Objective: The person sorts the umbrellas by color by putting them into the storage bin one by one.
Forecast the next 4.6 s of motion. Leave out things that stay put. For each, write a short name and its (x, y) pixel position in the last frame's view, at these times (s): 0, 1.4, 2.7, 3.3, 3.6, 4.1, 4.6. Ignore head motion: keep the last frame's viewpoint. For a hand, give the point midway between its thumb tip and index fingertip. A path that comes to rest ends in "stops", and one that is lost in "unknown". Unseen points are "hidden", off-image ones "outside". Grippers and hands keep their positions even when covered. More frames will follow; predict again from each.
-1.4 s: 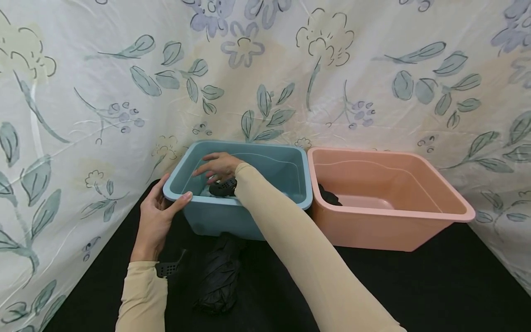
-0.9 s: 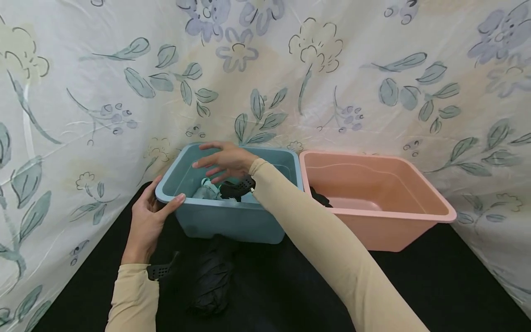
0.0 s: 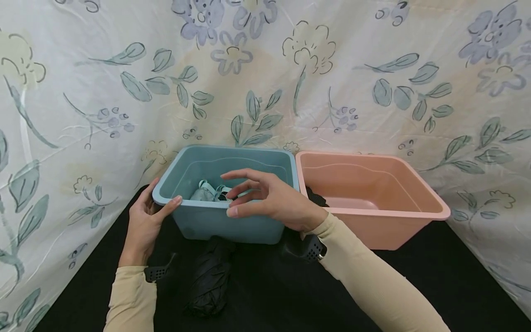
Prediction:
black folded umbrella: (211, 277) (211, 277) (211, 280) (218, 276) (228, 273) (243, 273) (271, 265)
right hand: (228, 194) (209, 257) (198, 264) (208, 258) (218, 252) (231, 259) (259, 238)

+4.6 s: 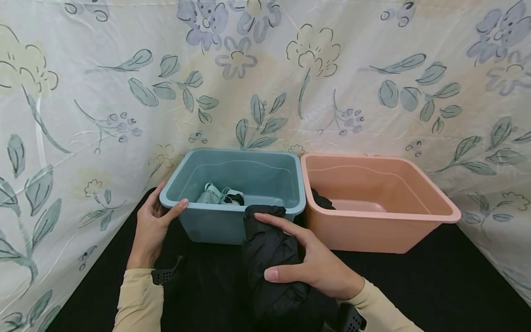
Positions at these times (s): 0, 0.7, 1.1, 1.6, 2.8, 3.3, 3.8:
black folded umbrella: (275, 267) (340, 190) (353, 170) (349, 183) (341, 193) (337, 200) (337, 202)
right hand: (263, 240) (332, 172) (342, 155) (338, 173) (333, 193) (333, 196) (335, 184)

